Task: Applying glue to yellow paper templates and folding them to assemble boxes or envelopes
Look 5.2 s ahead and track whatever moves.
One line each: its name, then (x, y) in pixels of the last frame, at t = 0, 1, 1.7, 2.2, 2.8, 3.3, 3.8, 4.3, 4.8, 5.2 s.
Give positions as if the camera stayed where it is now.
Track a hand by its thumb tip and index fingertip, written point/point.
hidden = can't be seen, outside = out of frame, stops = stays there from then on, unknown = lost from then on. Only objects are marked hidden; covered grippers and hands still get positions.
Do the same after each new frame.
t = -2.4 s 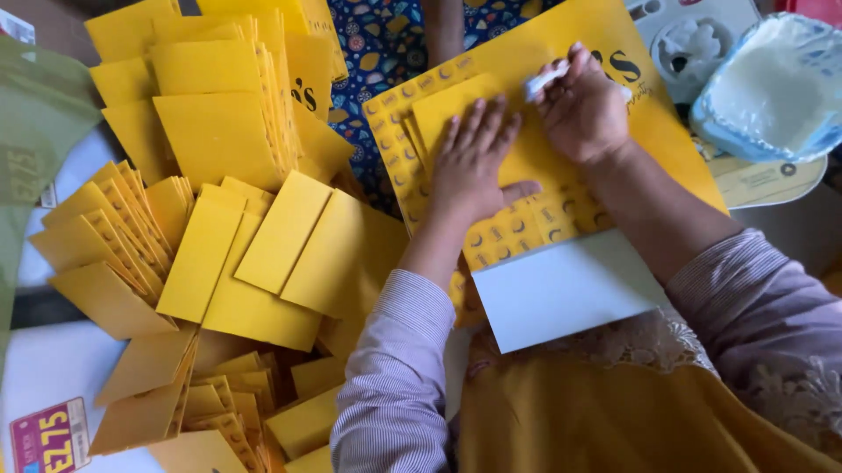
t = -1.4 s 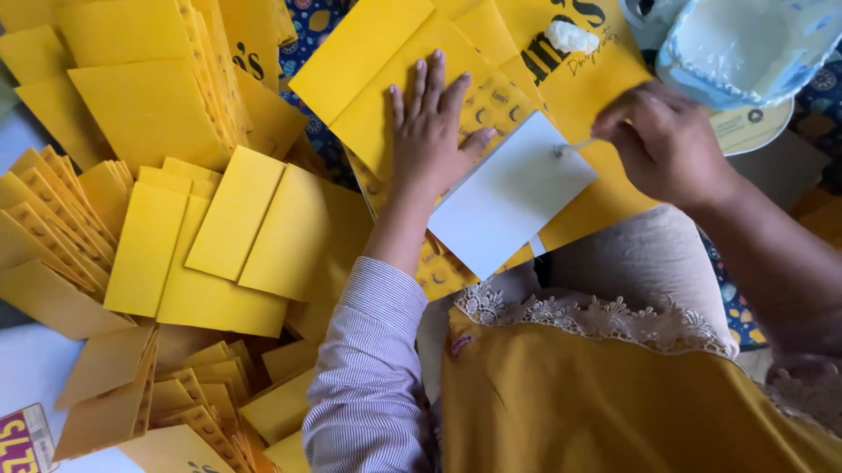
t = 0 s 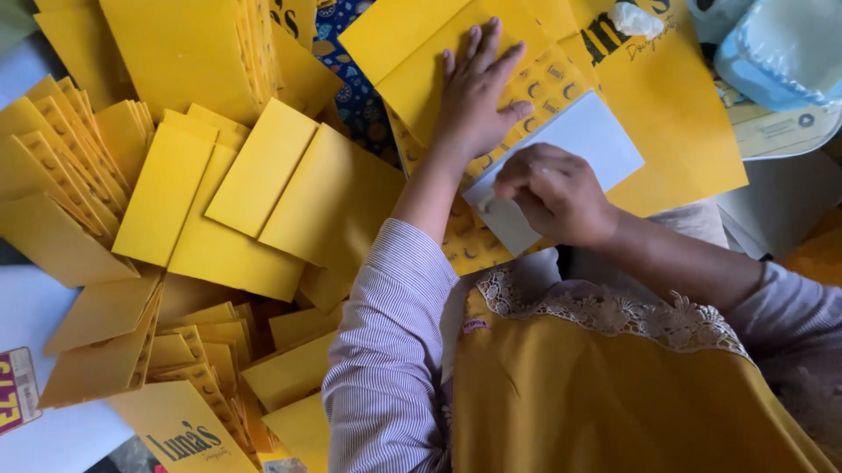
yellow paper template with white inner flap: (489, 105) (493, 99) (494, 100) (501, 112) (505, 110) (505, 115) (515, 118) (535, 130) (536, 102) (533, 98)
thin glue applicator stick: (497, 196) (650, 165) (657, 144) (674, 198) (573, 236) (737, 127) (739, 94) outside (624, 82) (611, 2)
left hand: (531, 103)/(520, 45) (531, 104)/(524, 43) (532, 110)/(527, 52) (537, 119)/(533, 64) (540, 115)/(536, 59) (541, 121)/(536, 63) (515, 120)/(499, 56) (496, 114)/(502, 58) (502, 110)/(508, 74) (520, 170)/(505, 79)
right hand: (512, 185)/(508, 191) (703, 158)/(699, 161) (700, 131)/(698, 134) (702, 203)/(707, 206) (622, 249)/(622, 251) (722, 157)/(774, 114) (622, 189)/(716, 168) (553, 95)/(595, 67) (553, 169)/(599, 134) (550, 102)/(608, 34)

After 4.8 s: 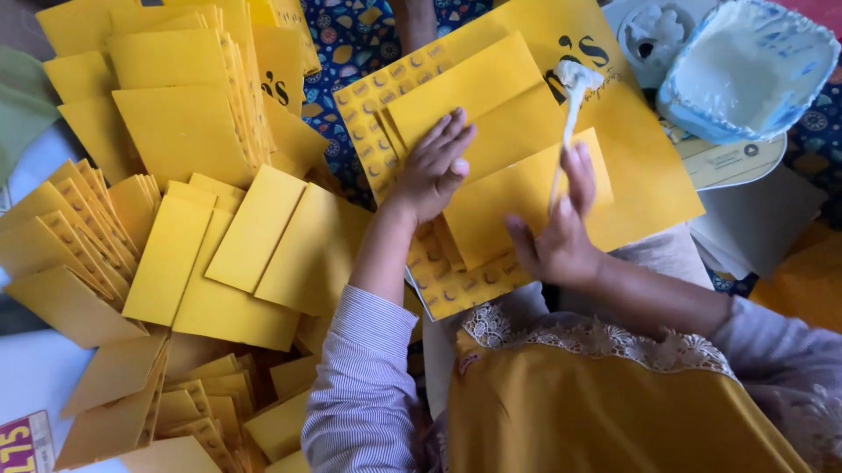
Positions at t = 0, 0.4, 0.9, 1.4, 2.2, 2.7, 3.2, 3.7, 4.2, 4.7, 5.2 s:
yellow paper template with white inner flap: (493, 155) (492, 151) (504, 152) (499, 146) (504, 144) (498, 142) (495, 146) (489, 143) (490, 140) stops
thin glue applicator stick: (568, 134) (548, 67) (530, 50) (757, 105) (771, 90) (779, 80) stops
left hand: (463, 165)/(472, 127) (490, 213)/(470, 131) (484, 212)/(484, 142) (486, 210)/(482, 159) (486, 210)/(482, 160) (482, 204)/(481, 155) (486, 213)/(476, 162) (520, 197)/(488, 156) (491, 219)/(445, 174) (492, 217)/(454, 166) (481, 163)/(461, 131)
right hand: (515, 214)/(546, 184) (507, 153)/(540, 100) (492, 127)/(533, 85) (793, 129)/(785, 127) outside outside (493, 209)/(504, 120) (513, 192)/(526, 103) (513, 166)/(528, 104) (482, 212)/(478, 139) (499, 181)/(509, 99)

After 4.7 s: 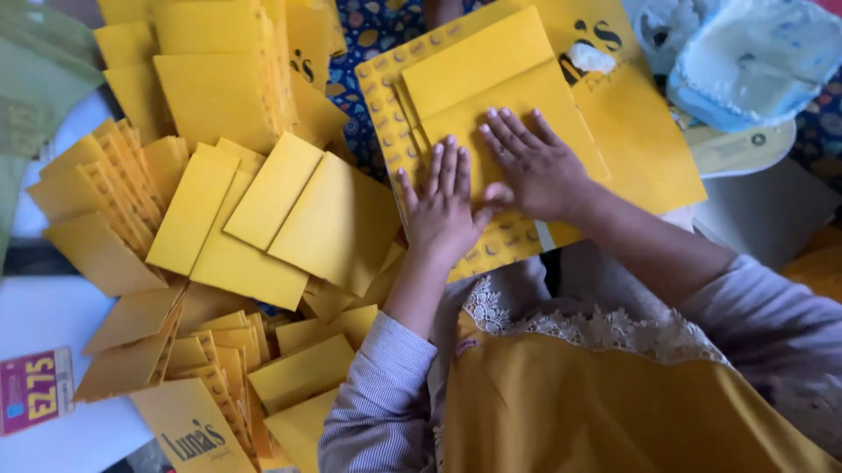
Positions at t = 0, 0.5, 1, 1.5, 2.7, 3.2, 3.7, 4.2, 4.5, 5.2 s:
yellow paper template with white inner flap: (505, 118) (500, 121) (498, 126) (498, 130) (505, 122) (512, 132) (502, 128) (504, 124) (467, 130) (267, 248)
left hand: (495, 202)/(461, 149) (487, 147)/(469, 115) (505, 138)/(462, 104) (498, 144)/(422, 115) (490, 162)/(461, 123) (489, 174)/(462, 136) (485, 176)/(458, 137) (446, 179)/(411, 150) (450, 203)/(414, 170) (310, 287)/(261, 285)
right hand: (484, 194)/(485, 123) (503, 165)/(519, 87) (507, 137)/(528, 73) (507, 138)/(546, 64) (566, 101)/(568, 57) (477, 201)/(479, 118) (495, 135)/(532, 57) (566, 142)/(589, 73) (523, 172)/(538, 91) (480, 264)/(463, 244)

